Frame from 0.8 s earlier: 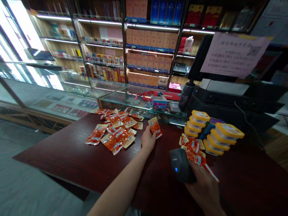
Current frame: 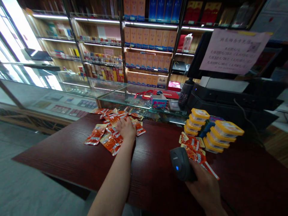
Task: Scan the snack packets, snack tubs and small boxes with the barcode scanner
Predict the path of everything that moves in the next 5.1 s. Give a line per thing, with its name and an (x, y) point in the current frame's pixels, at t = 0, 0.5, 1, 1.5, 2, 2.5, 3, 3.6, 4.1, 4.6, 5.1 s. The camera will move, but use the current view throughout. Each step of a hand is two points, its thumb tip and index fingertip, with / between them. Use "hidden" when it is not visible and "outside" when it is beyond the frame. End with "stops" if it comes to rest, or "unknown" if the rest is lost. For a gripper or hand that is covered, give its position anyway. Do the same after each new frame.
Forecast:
black handheld barcode scanner: (181, 164) (189, 165) (223, 169) (214, 164) (188, 147) (192, 148) (192, 149) (197, 151) (204, 155) (206, 155) (202, 158)
orange snack packet: (194, 154) (194, 154) (193, 153) (176, 137) (165, 125) (162, 122) (151, 119) (147, 125) stops
orange snack packet: (190, 142) (190, 142) (190, 142) (190, 142) (190, 142) (190, 142) (190, 142) (190, 142) (190, 142) (194, 141) (176, 142)
left hand: (135, 124)/(130, 121) (149, 126)/(148, 121) (187, 152)/(180, 149) (170, 133)/(165, 135) (161, 135)/(161, 137) (160, 133)/(160, 136) (151, 128)/(153, 129) (141, 129)/(140, 128) (150, 131)/(150, 130) (186, 141)/(193, 140) (165, 135)/(170, 135)
right hand: (188, 173)/(186, 161) (199, 176)/(195, 163) (227, 182)/(227, 171) (218, 176)/(217, 165) (185, 156)/(187, 151) (185, 155)/(188, 160) (187, 158)/(189, 152) (194, 160)/(196, 153) (206, 163)/(210, 156) (208, 165)/(211, 157) (205, 167)/(206, 158)

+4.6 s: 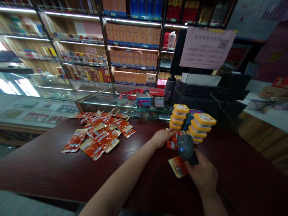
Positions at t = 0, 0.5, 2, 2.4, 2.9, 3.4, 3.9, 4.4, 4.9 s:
black handheld barcode scanner: (186, 148) (183, 151) (177, 155) (177, 155) (186, 150) (191, 150) (190, 152) (181, 152) (174, 150)
orange snack packet: (175, 137) (157, 140) (135, 129) (118, 128) (120, 130) (121, 132) stops
orange snack packet: (172, 145) (172, 145) (172, 145) (172, 145) (172, 145) (172, 145) (175, 141) (157, 132) (156, 132)
left hand: (169, 137)/(176, 136) (149, 134)/(153, 134) (127, 125)/(128, 123) (105, 128)/(108, 122) (118, 124)/(122, 120) (166, 138)/(167, 137) (172, 141)/(169, 130) (159, 137)/(155, 135) (158, 139)/(155, 136)
right hand: (188, 157)/(191, 149) (185, 160)/(187, 151) (174, 164)/(181, 154) (173, 165)/(181, 154) (183, 159)/(190, 150) (190, 159)/(196, 151) (191, 161)/(194, 151) (183, 162)/(185, 152) (167, 160)/(169, 154)

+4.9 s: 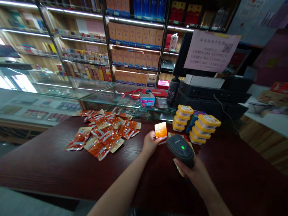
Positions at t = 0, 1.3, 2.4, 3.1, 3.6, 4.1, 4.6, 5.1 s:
black handheld barcode scanner: (181, 149) (186, 154) (208, 152) (208, 154) (176, 149) (173, 145) (178, 151) (177, 152)
orange snack packet: (161, 131) (127, 127) (126, 132) stops
orange snack packet: (178, 147) (178, 147) (178, 147) (170, 142) (153, 128) (154, 129) (150, 127) (116, 116)
left hand: (162, 139)/(160, 136) (132, 125)/(126, 121) (167, 141)/(169, 140) (172, 142)/(172, 143) (153, 131)/(150, 131) (153, 132)/(151, 132) (146, 129)/(145, 129) (117, 119)/(119, 114)
right hand: (175, 158)/(175, 153) (183, 163)/(190, 152) (203, 160)/(208, 154) (205, 164)/(208, 156) (171, 158)/(172, 154) (168, 153)/(170, 154) (180, 159)/(183, 149) (181, 160)/(182, 151)

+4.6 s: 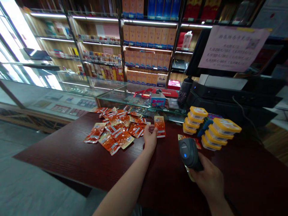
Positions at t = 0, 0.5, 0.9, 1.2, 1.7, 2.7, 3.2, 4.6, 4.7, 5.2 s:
black handheld barcode scanner: (189, 154) (188, 155) (188, 155) (188, 155) (190, 155) (199, 156) (196, 155) (189, 157) (187, 158) (190, 161)
orange snack packet: (160, 127) (127, 113) (126, 118) hidden hidden hidden hidden hidden hidden hidden
orange snack packet: (192, 140) (192, 140) (192, 140) (192, 140) (192, 140) (169, 130) (158, 128) (159, 128) (159, 128) (154, 124)
left hand: (156, 129)/(155, 128) (128, 116)/(131, 112) (123, 120)/(124, 115) (133, 119)/(133, 116) (178, 139)/(180, 136) (169, 132)/(163, 130) (158, 127)/(159, 126) (158, 126)/(159, 126) (157, 126)/(158, 126) (153, 123)/(153, 121)
right hand: (191, 163)/(194, 153) (191, 164)/(193, 154) (191, 164)/(193, 154) (192, 164)/(192, 154) (193, 164)/(195, 154) (197, 162)/(202, 154) (194, 163)/(200, 154) (187, 167)/(187, 162) (190, 168)/(189, 159) (192, 169)/(194, 159)

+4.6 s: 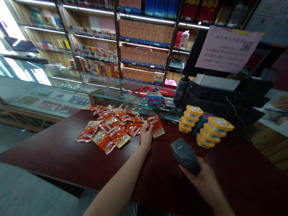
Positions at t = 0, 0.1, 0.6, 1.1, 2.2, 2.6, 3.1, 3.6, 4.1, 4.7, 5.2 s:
black handheld barcode scanner: (184, 155) (183, 155) (185, 158) (187, 158) (206, 155) (217, 160) (199, 158) (178, 156) (180, 156) (184, 157) (185, 158)
orange snack packet: (156, 126) (156, 126) (151, 122) (114, 122) (115, 124) (115, 124) (115, 124) (115, 124) (115, 124) hidden hidden
orange snack packet: (190, 172) (190, 172) (190, 172) (190, 172) (190, 172) (204, 167) (163, 130) (152, 128) (152, 129) (118, 121) (119, 123)
left hand: (154, 124)/(155, 124) (154, 125)/(155, 124) (150, 121)/(149, 119) (111, 119)/(109, 117) (168, 151)/(170, 143) (200, 178)/(193, 160) (162, 132)/(157, 129) (153, 130)/(148, 129) (153, 130)/(149, 129) (120, 120)/(118, 117) (116, 124)/(111, 121)
right hand: (183, 164)/(183, 159) (185, 165)/(184, 156) (188, 166)/(190, 157) (187, 168)/(191, 158) (205, 165)/(206, 158) (214, 170)/(216, 164) (198, 169)/(198, 162) (175, 167)/(175, 158) (184, 166)/(183, 157) (189, 166)/(190, 157) (188, 167)/(190, 159)

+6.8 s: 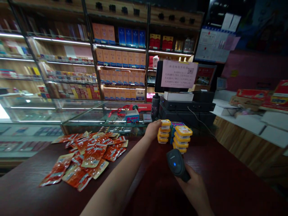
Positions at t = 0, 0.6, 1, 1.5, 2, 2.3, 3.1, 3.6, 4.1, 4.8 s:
black handheld barcode scanner: (177, 164) (159, 169) (158, 169) (163, 163) (164, 168) (165, 168) (164, 167) (164, 167) (163, 167) (156, 167)
snack tub with yellow lid: (165, 122) (141, 144) (140, 145) (138, 145) (137, 143) (130, 139) (128, 136) stops
snack tub with yellow lid: (165, 128) (165, 128) (165, 128) (165, 128) (165, 128) (165, 128) (165, 128) (165, 128) (141, 143) (138, 146)
left hand: (161, 127)/(164, 124) (136, 148)/(137, 145) (135, 149)/(137, 146) (133, 151)/(137, 146) (136, 147)/(139, 145) (129, 143)/(131, 143) (155, 136)/(158, 130) (159, 132)/(163, 129) (136, 147)/(138, 145) (134, 151)/(135, 148)
right hand: (178, 173)/(177, 166) (156, 180)/(156, 172) (155, 179)/(156, 170) (167, 172)/(166, 163) (170, 175)/(168, 166) (171, 175)/(168, 166) (170, 175)/(167, 165) (172, 176)/(168, 164) (168, 175)/(166, 164) (153, 178)/(154, 171)

